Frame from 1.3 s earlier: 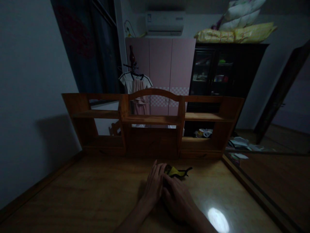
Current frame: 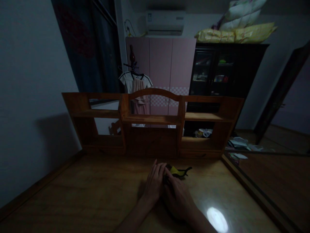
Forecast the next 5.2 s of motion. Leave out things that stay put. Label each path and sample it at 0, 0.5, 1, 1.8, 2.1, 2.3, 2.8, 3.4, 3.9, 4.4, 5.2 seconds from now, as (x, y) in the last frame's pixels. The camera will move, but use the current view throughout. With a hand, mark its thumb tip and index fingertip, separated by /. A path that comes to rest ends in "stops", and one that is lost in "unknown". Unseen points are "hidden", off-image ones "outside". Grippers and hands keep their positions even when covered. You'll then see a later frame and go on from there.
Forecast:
yellow cloth with dark trim: (175, 173) (174, 172) (175, 170) (172, 182) (177, 188) (177, 193) (177, 198) (176, 200) (177, 196) (176, 199) (176, 198)
small round glass ornament: hidden hidden hidden (163, 170) (165, 172) (170, 176) (170, 178) (173, 183) (172, 181) (173, 182) (171, 178)
left hand: (162, 177)/(167, 164) (160, 175)/(166, 164) (161, 175)/(167, 163) (166, 175)/(160, 160) (172, 179)/(163, 163) (176, 186)/(168, 166) (177, 189)/(170, 167) (178, 196)/(175, 170) (176, 190)/(172, 168) (179, 194)/(175, 168) (177, 186)/(170, 165)
right hand: (169, 187)/(167, 170) (166, 193)/(168, 170) (164, 188)/(168, 169) (175, 179)/(171, 167) (186, 167)/(176, 166) (184, 167)/(171, 167) (178, 175)/(176, 167) (177, 179)/(174, 171) (182, 175)/(178, 169) (177, 177)/(175, 169) (177, 177)/(177, 167)

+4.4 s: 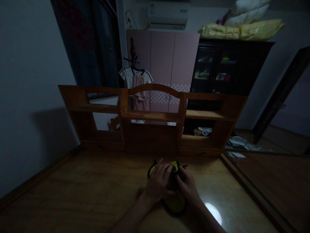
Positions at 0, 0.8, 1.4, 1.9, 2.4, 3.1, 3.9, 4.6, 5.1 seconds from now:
yellow cloth with dark trim: (174, 195) (174, 195) (173, 195) (175, 193) (175, 193) (176, 193) (176, 193) (176, 191) (175, 189)
left hand: (177, 191)/(174, 166) (175, 183)/(169, 163) (176, 185)/(171, 164) (176, 187)/(172, 164) (175, 186)/(172, 165) (173, 182)/(169, 163) (176, 189)/(173, 168) (172, 183)/(169, 163) (173, 185)/(169, 164)
right hand: (176, 174)/(174, 166) (176, 174)/(177, 164) (176, 175)/(179, 163) (180, 172)/(179, 168) (179, 172)/(176, 168) (198, 191)/(195, 175) unknown

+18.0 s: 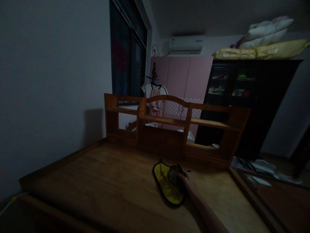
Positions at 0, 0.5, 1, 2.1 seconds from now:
yellow cloth with dark trim: hidden (167, 177) (167, 184) hidden
small round glass ornament: hidden (175, 175) (173, 173) (176, 189)

